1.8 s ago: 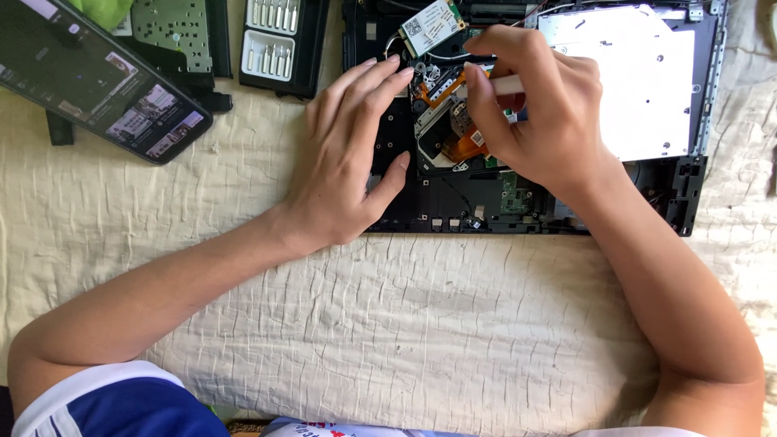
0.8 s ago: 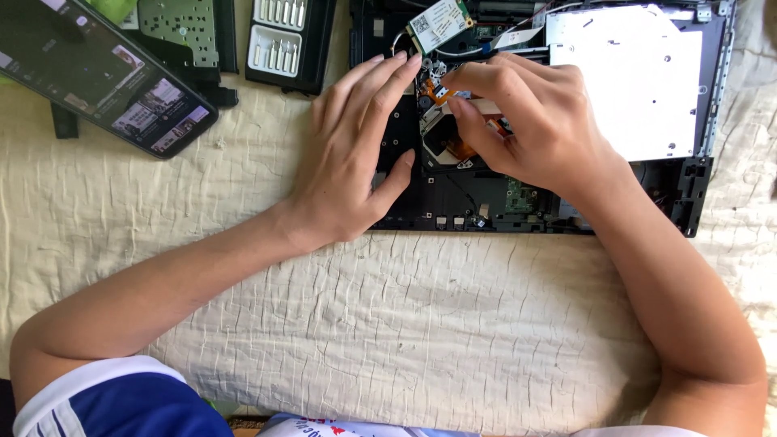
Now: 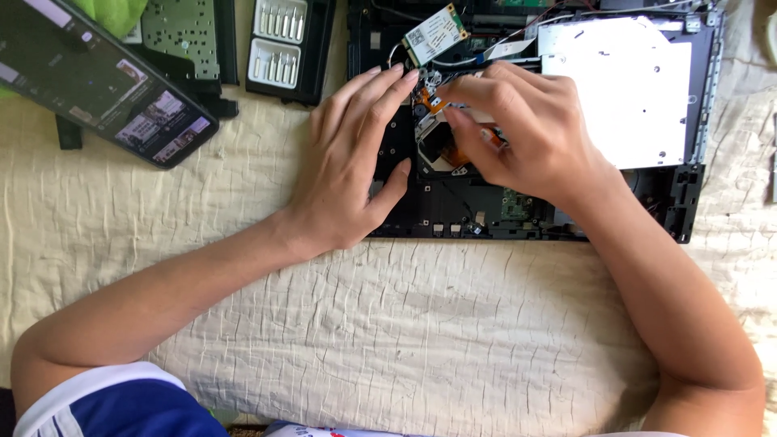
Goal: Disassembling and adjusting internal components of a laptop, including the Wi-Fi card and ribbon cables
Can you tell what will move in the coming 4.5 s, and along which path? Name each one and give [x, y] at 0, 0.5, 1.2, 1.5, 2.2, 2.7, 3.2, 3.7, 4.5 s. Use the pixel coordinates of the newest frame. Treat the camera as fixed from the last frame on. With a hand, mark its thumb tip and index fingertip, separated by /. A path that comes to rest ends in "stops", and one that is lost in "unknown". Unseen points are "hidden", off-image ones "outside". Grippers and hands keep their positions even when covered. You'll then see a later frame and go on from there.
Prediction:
white-handled screwdriver: [480, 115] [476, 113] [482, 112] [475, 114] [476, 114] [501, 99] [492, 102] [485, 94] [479, 104]
left hand: [415, 157]/[412, 78] [415, 156]/[412, 78] [416, 159]/[408, 79] [413, 160]/[410, 81] [413, 160]/[412, 82] [413, 162]/[424, 100] stops
right hand: [453, 103]/[453, 94] [449, 105]/[452, 91] [451, 107]/[457, 90] [453, 109]/[450, 95] [446, 113]/[451, 99] [470, 92]/[472, 71] [465, 94]/[467, 64] [461, 94]/[464, 60] [452, 97]/[460, 75]

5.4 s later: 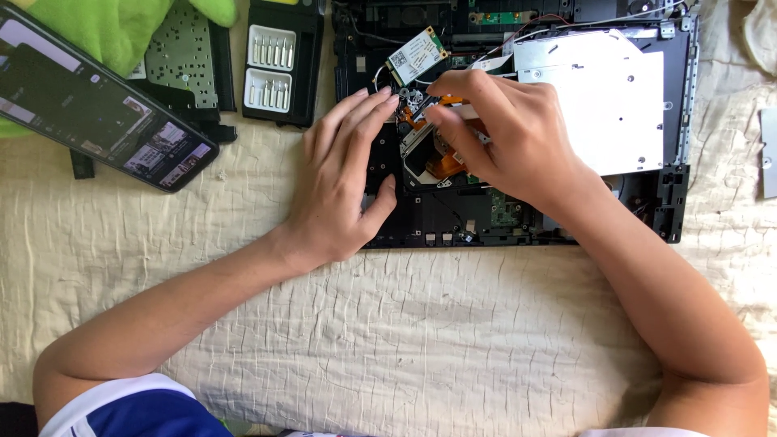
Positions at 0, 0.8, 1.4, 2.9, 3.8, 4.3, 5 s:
white-handled screwdriver: [464, 112] [471, 96] [490, 100] [488, 92] [486, 104] [480, 109] [443, 51]
left hand: [398, 178]/[393, 101] [398, 177]/[401, 107] [400, 176]/[402, 108] [388, 109]/[412, 80] [391, 107]/[411, 81] [393, 109]/[413, 86] [417, 118]/[406, 83]
right hand: [431, 111]/[439, 93] [449, 94]/[447, 68] [457, 91]/[456, 71] [462, 85]/[458, 74] [459, 96]/[457, 79] [460, 100]/[455, 81] [432, 74]/[403, 28]

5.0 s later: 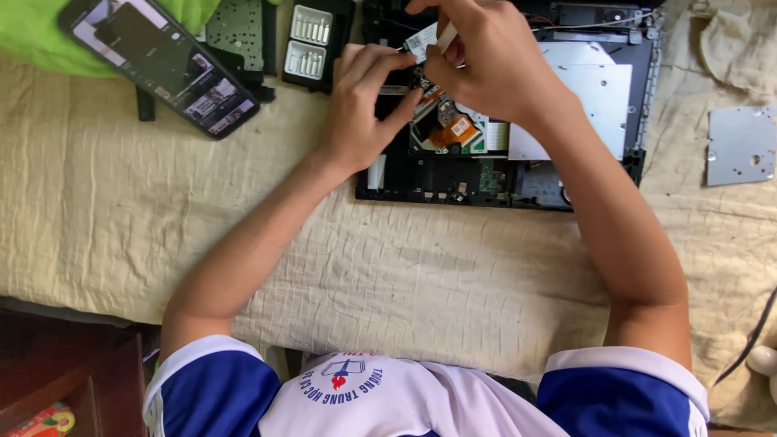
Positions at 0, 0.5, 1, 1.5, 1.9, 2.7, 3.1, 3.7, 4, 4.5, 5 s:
right hand: [437, 55]/[417, 16] [430, 50]/[419, 32] [409, 36]/[432, 40] [420, 50]/[403, 21] [416, 46]/[421, 38] [417, 56]/[422, 50] [420, 56]/[412, 44] [427, 56]/[423, 48] [417, 64]/[423, 56] [422, 68]/[411, 59] [415, 55]/[421, 48]

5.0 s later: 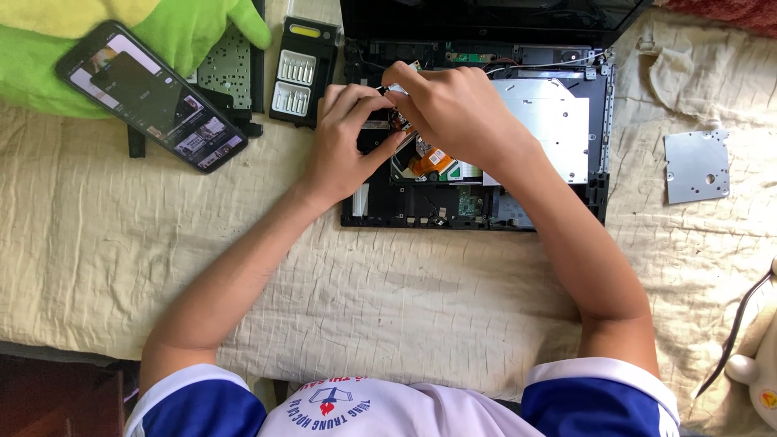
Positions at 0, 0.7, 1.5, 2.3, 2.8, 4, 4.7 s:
left hand: [405, 131]/[395, 105] [404, 130]/[394, 105] [405, 131]/[394, 102] [404, 131]/[395, 102] [404, 130]/[395, 102] [405, 132]/[394, 102] [415, 152]/[396, 104]
right hand: [393, 94]/[398, 88] [395, 93]/[395, 85] [405, 94]/[393, 78] [418, 96]/[403, 78] [409, 102]/[398, 84] stops

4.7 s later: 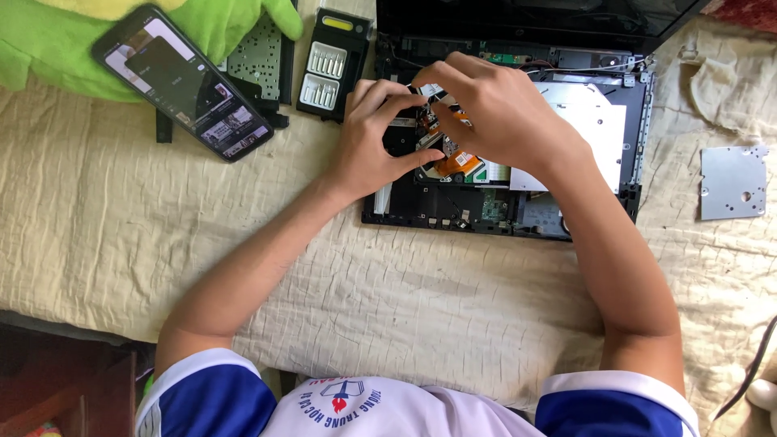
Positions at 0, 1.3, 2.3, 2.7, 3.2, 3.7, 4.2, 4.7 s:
right hand: [438, 101]/[425, 85] [432, 95]/[427, 82] [411, 98]/[426, 86] [419, 110]/[408, 102] [422, 115]/[404, 93] [423, 120]/[415, 103] [416, 122]/[412, 108] [418, 122]/[411, 113]

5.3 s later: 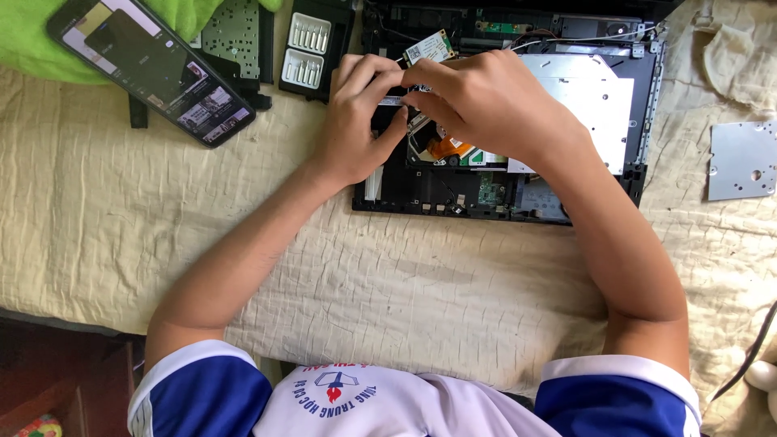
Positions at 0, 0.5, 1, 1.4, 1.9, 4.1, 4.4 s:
optical drive with silver cover: [526, 113] [526, 113] [544, 114] [539, 114] [523, 124] [719, 164] [729, 158]
Wi-Fi card with white label: [430, 50] [430, 50] [446, 45] [449, 57] stops
left hand: [406, 104]/[408, 85] [411, 104]/[419, 79] [460, 171]/[451, 61] [452, 170]/[471, 67] [449, 173]/[446, 53] [628, 152]/[656, 114] [613, 188]/[657, 113]
right hand: [414, 97]/[403, 82] [416, 92]/[392, 63] [724, 78]/[723, 112] [625, 102]/[638, 118] [602, 125]/[641, 94] outside [770, 168]/outside

